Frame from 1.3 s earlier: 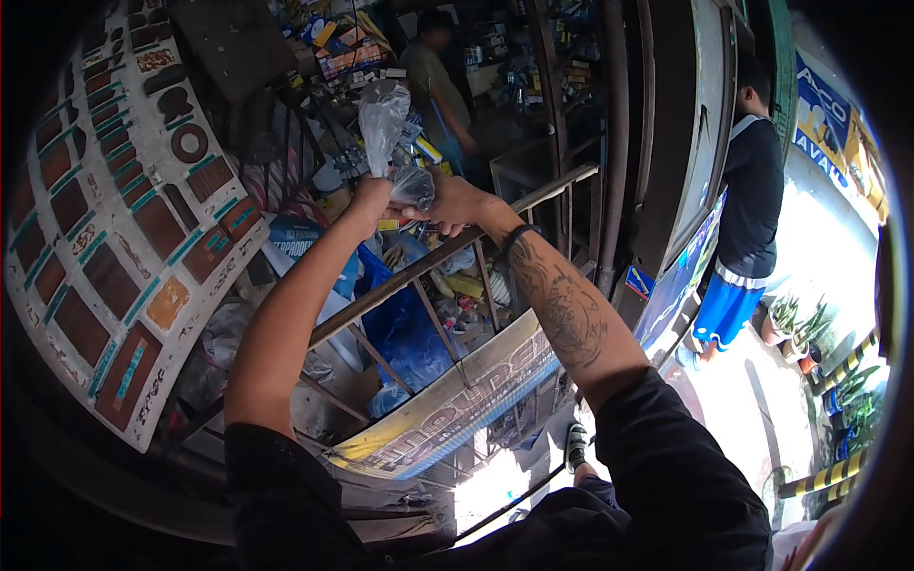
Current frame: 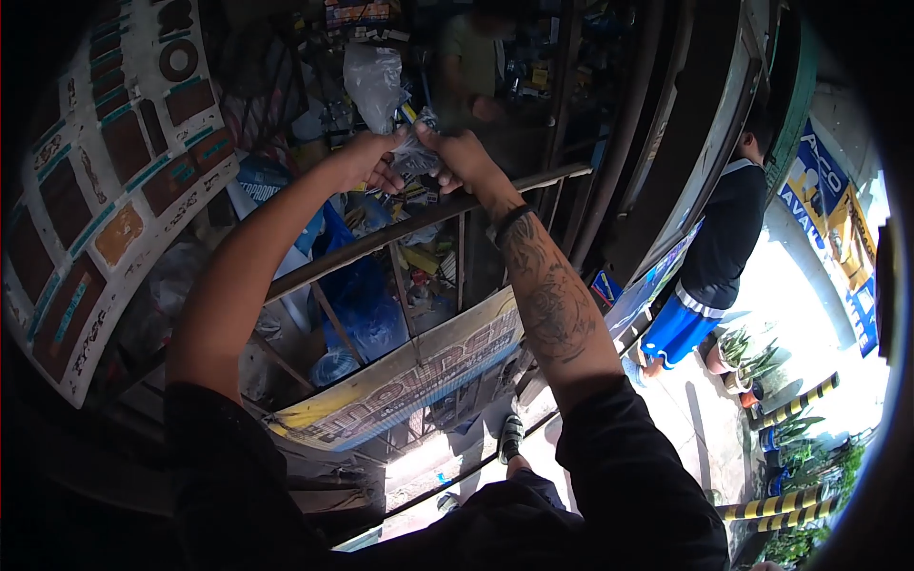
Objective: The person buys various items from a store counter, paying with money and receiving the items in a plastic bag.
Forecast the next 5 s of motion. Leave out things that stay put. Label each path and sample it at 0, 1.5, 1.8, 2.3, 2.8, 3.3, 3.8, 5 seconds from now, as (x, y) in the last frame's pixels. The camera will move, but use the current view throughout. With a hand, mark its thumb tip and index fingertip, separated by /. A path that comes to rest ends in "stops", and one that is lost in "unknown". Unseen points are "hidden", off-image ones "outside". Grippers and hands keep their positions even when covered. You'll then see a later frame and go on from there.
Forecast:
clear plastic bag of small hardware: (388, 114) (436, 56) (448, 49) (489, 51) hidden hidden hidden hidden
left hand: (405, 129)/(407, 155) (429, 73)/(424, 80) (443, 68)/(442, 75) (481, 64)/(472, 70) (413, 194)/(417, 182) (385, 253)/(381, 243) (371, 271)/(376, 247) (361, 285)/(360, 277)
right hand: (420, 124)/(431, 159) (450, 182)/(460, 177) (449, 181)/(457, 178) (450, 182)/(455, 178) (441, 191)/(450, 186) (431, 199)/(445, 192) (436, 199)/(448, 191) (442, 540)/(421, 550)

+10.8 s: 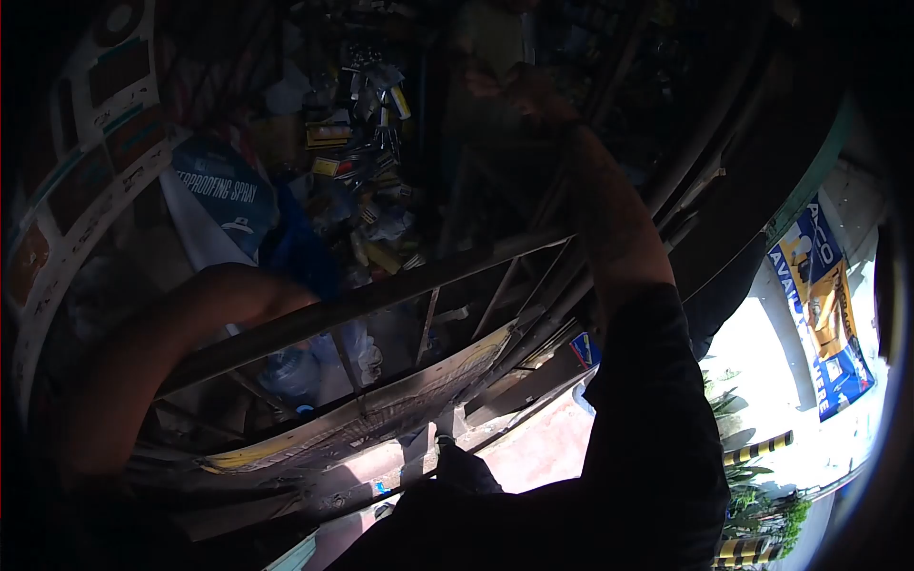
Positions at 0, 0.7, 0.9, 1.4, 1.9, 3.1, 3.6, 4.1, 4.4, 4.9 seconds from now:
small metal screw: hidden hidden hidden (498, 40) (465, 51) (462, 54) (458, 56) (454, 65) hidden hidden
left hand: (318, 346)/(312, 332) (289, 332)/(287, 307) (304, 341)/(310, 318) (303, 343)/(312, 323) (308, 354)/(316, 347) (330, 322)/(332, 340) (330, 319)/(335, 332) (332, 322)/(330, 344) (343, 324)/(336, 337) (335, 318)/(334, 335)
right hand: (496, 90)/(502, 84) (521, 45)/(525, 39) (492, 38)/(502, 31) (475, 49)/(493, 33) (465, 55)/(465, 44) (462, 59)/(458, 51) (460, 59)/(455, 47) (456, 68)/(449, 62) (453, 79)/(443, 72) (440, 97)/(432, 90)

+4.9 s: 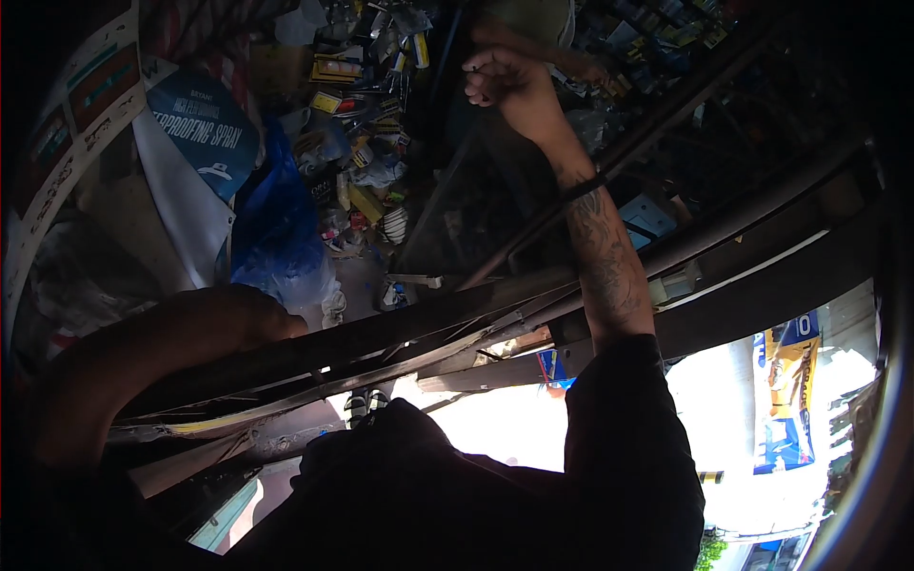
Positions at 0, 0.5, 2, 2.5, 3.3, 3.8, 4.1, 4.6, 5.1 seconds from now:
small metal screw: hidden hidden hidden hidden (468, 64) (507, 47) (491, 57) (479, 67) (516, 47)
left hand: (307, 349)/(304, 353) (298, 345)/(292, 350) (287, 361)/(293, 355) (290, 346)/(288, 350) (286, 338)/(283, 336) (283, 355)/(296, 337) (277, 355)/(296, 332) (274, 355)/(290, 334) (308, 286)/(342, 231)
right hand: (474, 80)/(467, 70) (452, 98)/(443, 90) (474, 92)/(447, 81) (471, 90)/(459, 83) (481, 65)/(474, 58) (508, 52)/(507, 51) (500, 58)/(496, 50) (492, 59)/(487, 61) (507, 52)/(510, 75)

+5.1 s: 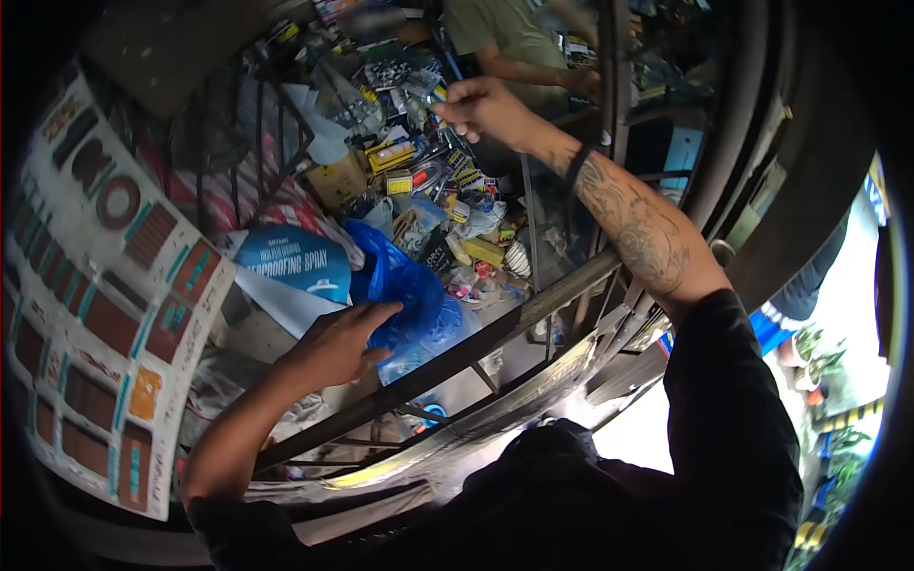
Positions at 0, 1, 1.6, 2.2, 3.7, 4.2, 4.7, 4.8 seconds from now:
small metal screw: (438, 97) hidden (558, 49) (534, 40) (545, 61) (551, 66) (556, 74) (557, 78)
left hand: (387, 353)/(398, 307) (507, 29)/(506, 26) (556, 47)/(561, 46) (531, 45)/(534, 33) (545, 67)/(545, 57) (551, 70)/(551, 62) (559, 82)/(555, 74) (562, 86)/(556, 78)
right hand: (434, 107)/(453, 121) (515, 88)/(510, 97) (519, 179)/(532, 183) (522, 180)/(526, 183) stops

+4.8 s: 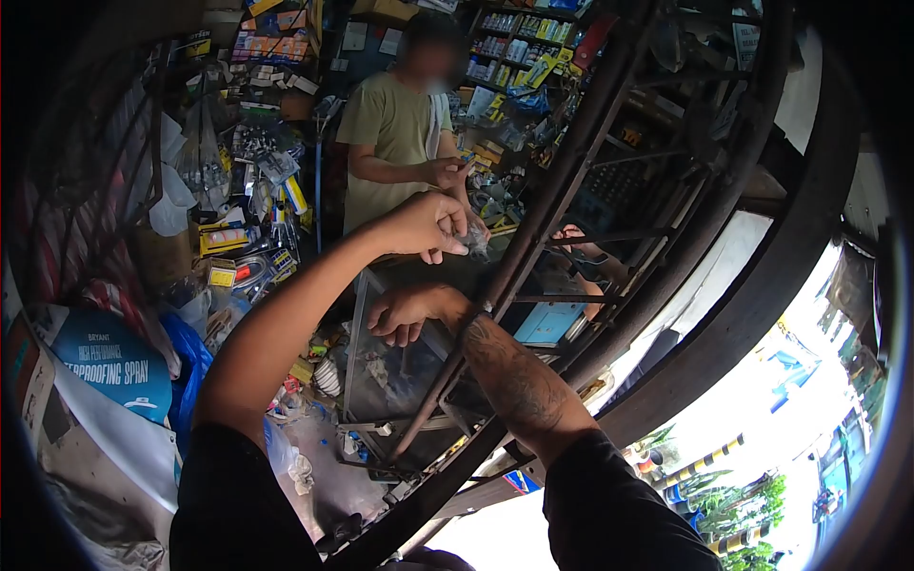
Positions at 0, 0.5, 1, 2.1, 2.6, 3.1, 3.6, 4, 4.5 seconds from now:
left hand: (464, 251)/(458, 239) (464, 258)/(455, 251) (455, 277)/(453, 264) (451, 281)/(453, 274) (454, 274)/(457, 269) (452, 282)/(455, 275) (446, 285)/(450, 279) stops
right hand: (378, 336)/(376, 332) (370, 337)/(372, 333) (368, 324)/(364, 321) (376, 325)/(376, 322) (354, 309)/(361, 312) (370, 322)/(367, 316) (372, 328)/(365, 326) (371, 326)/(367, 321) (372, 327)/(374, 322)

